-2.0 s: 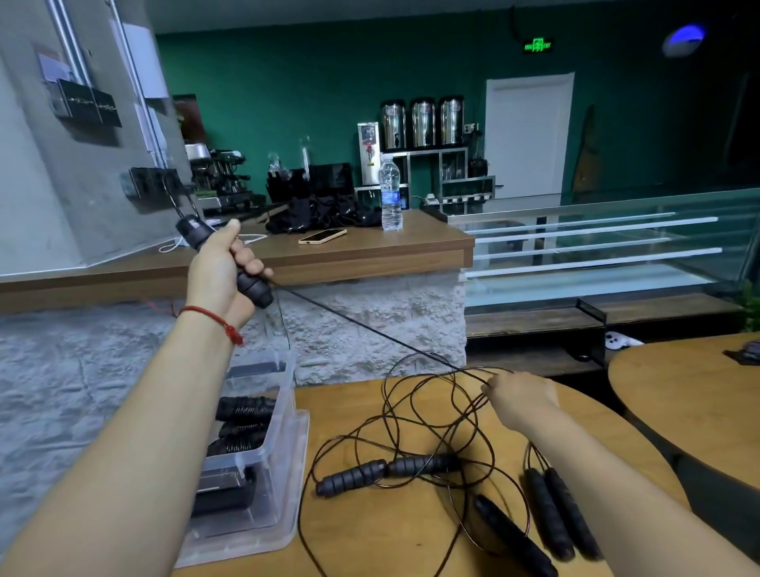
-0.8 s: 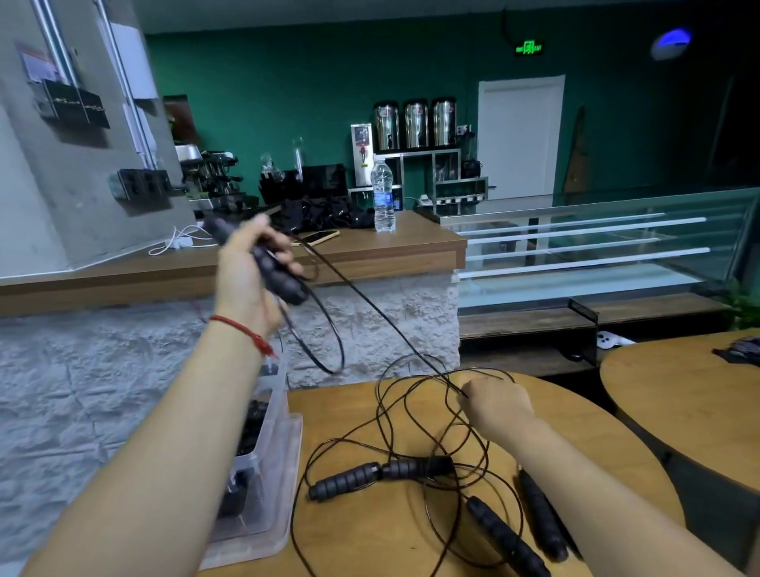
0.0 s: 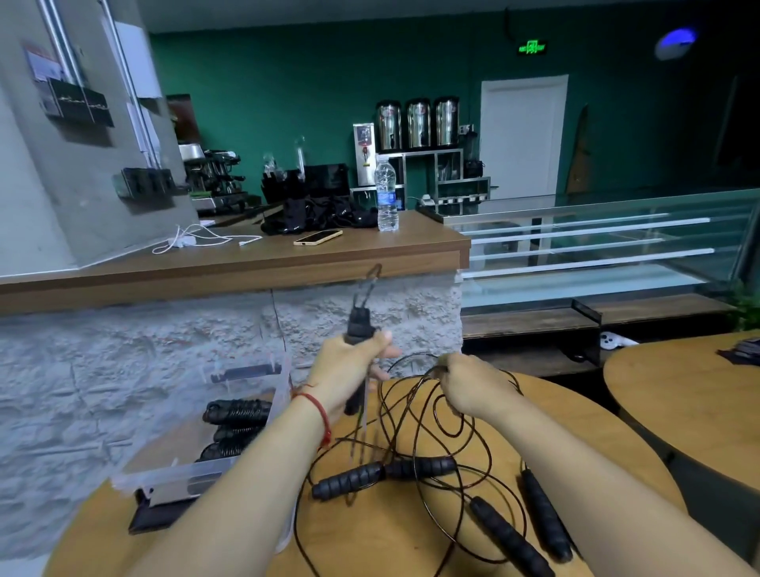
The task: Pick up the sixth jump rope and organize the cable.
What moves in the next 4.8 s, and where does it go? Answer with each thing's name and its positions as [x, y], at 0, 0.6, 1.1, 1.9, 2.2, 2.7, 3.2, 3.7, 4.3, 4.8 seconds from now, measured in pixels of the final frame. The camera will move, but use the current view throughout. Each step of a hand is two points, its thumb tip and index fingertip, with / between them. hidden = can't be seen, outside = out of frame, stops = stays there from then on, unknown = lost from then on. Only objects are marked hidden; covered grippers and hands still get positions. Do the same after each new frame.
black jump rope with foam handles: [359, 345] [369, 356] [256, 297] [365, 351] [381, 368] [267, 313] [328, 334] [340, 341] [328, 331] [453, 367]
left hand: [389, 334]/[387, 343] [402, 330]/[392, 340] [255, 250]/[253, 269] [395, 329]/[397, 358] [420, 356]/[418, 367] [284, 278]/[266, 288] [358, 310]/[360, 321] [350, 305]/[343, 317] [342, 298]/[335, 303] [455, 330]/[443, 342]
right hand: [443, 371]/[439, 379] [454, 366]/[441, 364] [481, 387]/[472, 393] [407, 352]/[427, 376] [422, 349]/[428, 371] [455, 380]/[492, 392] [440, 340]/[436, 359] [400, 382]/[419, 394] [426, 404]/[438, 420] [451, 334]/[446, 355]

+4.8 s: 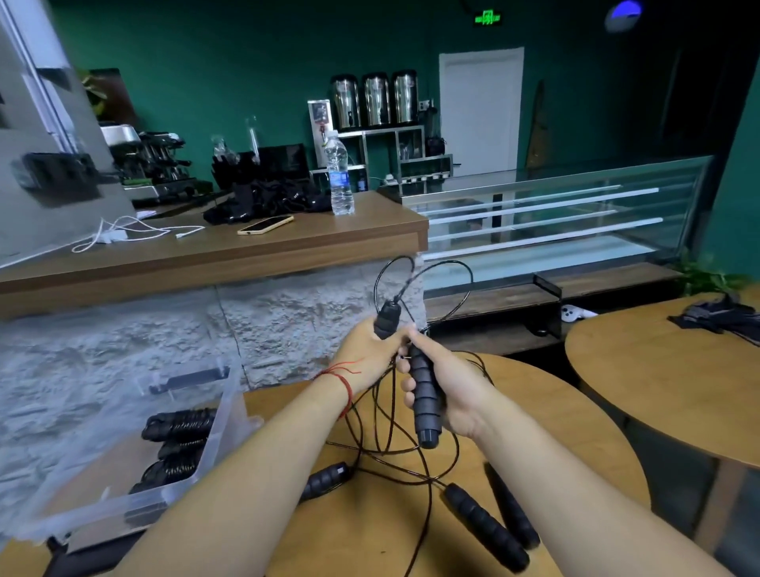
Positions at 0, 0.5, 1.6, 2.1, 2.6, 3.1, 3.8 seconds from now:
black jump rope with foam handles: [410, 363] [402, 376] [384, 362] [347, 364] [207, 317] [397, 390] [174, 347]
left hand: [410, 322]/[400, 335] [369, 325]/[364, 362] [406, 386]/[391, 356] [370, 370]/[363, 365] [216, 291]/[219, 289] [427, 389]/[422, 380] [181, 317]/[169, 337]
right hand: [404, 328]/[400, 351] [406, 339]/[397, 348] [378, 332]/[369, 330] [424, 302]/[421, 311] [462, 317]/[454, 322] [408, 322]/[400, 333] [505, 334]/[491, 339]

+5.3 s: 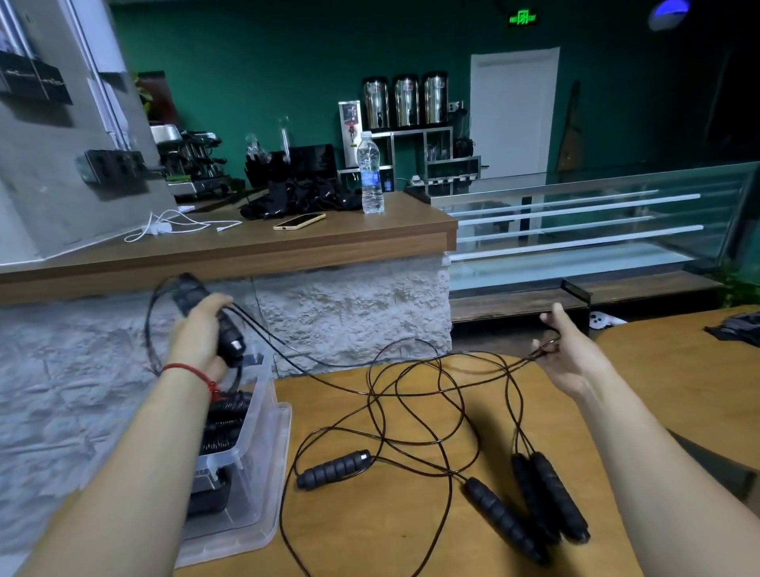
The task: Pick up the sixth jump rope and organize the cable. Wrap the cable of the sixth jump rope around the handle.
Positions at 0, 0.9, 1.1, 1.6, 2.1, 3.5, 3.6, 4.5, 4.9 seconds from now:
black jump rope with foam handles: [214, 321] [344, 108] [346, 114] [357, 145] [376, 232] [377, 303] [380, 308] [389, 377] [382, 376]
left hand: [232, 298]/[220, 304] [375, 101]/[365, 99] [378, 107]/[368, 107] [385, 141]/[372, 137] [394, 243]/[387, 231] [391, 309]/[386, 300] [394, 318]/[392, 303] [389, 386]/[384, 376] [389, 385]/[375, 378]
right hand: [550, 307]/[533, 320] [422, 192]/[434, 171] [380, 205]/[412, 181] [418, 173]/[432, 164] [465, 154]/[445, 160] [445, 276]/[438, 274] [434, 280]/[427, 279] [390, 360]/[400, 370] [394, 358]/[398, 365]

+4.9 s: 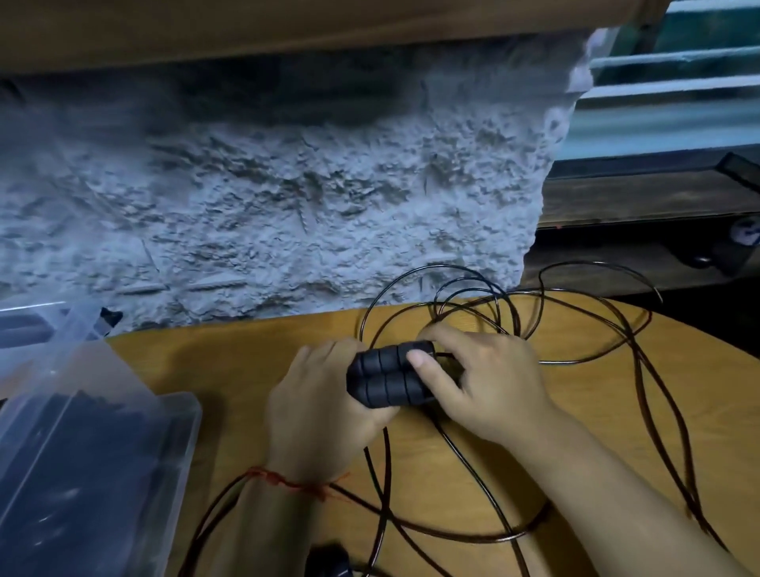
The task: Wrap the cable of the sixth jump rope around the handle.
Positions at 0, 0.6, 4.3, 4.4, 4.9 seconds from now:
black jump rope with foam handles: [386, 376] [388, 371] [279, 335] [292, 335] [395, 367]
left hand: [401, 395]/[368, 372] [369, 385]/[365, 366] [305, 312]/[306, 336] [312, 310]/[317, 336] [428, 366]/[410, 354]
right hand: [420, 346]/[424, 344] [431, 347]/[427, 339] [438, 326]/[471, 341] [444, 319]/[470, 334] [435, 321]/[450, 331]

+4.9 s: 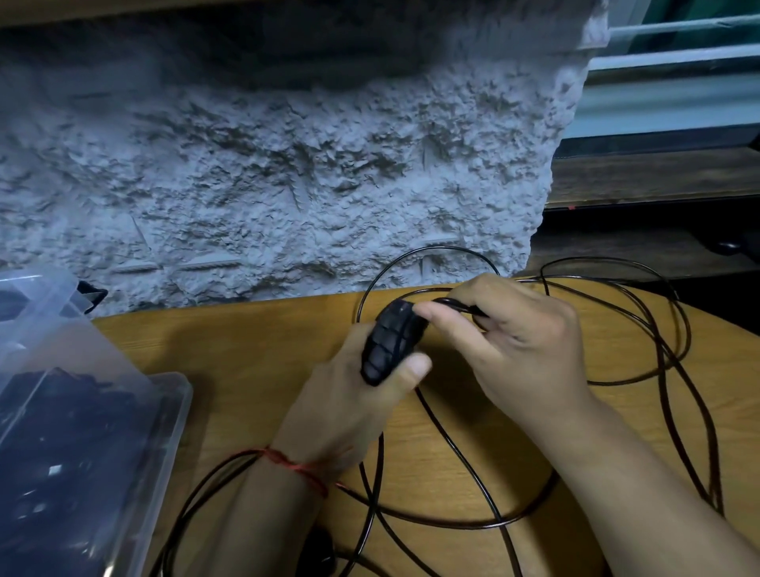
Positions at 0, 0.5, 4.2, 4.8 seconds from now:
black jump rope with foam handles: [387, 350] [414, 384] [373, 336] [327, 323]
left hand: [421, 349]/[406, 337] [401, 365]/[398, 392] [329, 298]/[382, 341] [354, 309]/[339, 348]
right hand: [430, 300]/[448, 313] [391, 333]/[414, 337] [433, 311]/[437, 333] [521, 284]/[521, 267]

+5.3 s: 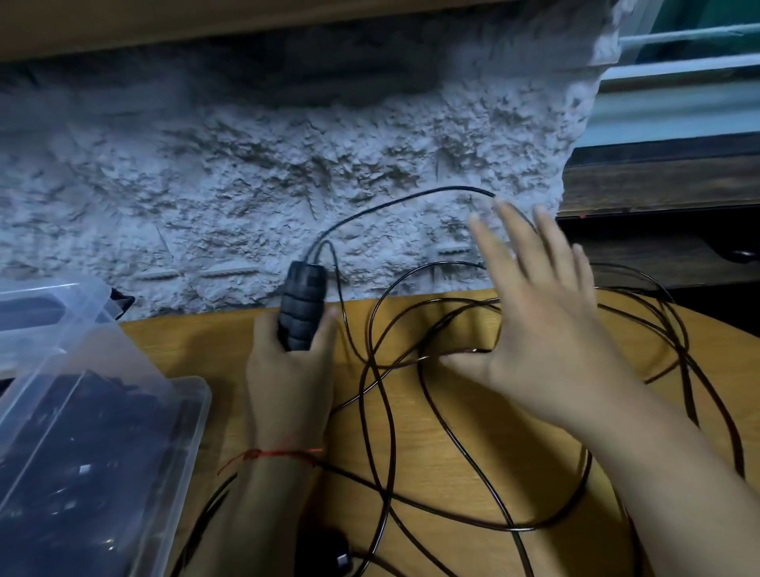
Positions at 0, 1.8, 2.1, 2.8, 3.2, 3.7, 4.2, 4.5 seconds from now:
black jump rope with foam handles: [299, 319] [346, 330] [329, 325] [319, 318] [386, 343] [403, 385] [466, 412] [415, 357]
right hand: [431, 363]/[474, 210] [390, 353]/[386, 360] [389, 354]/[417, 382] [443, 345]/[461, 350] [420, 334]/[433, 337] [396, 368]/[406, 372] [480, 350]/[487, 360] [428, 350]/[424, 352]

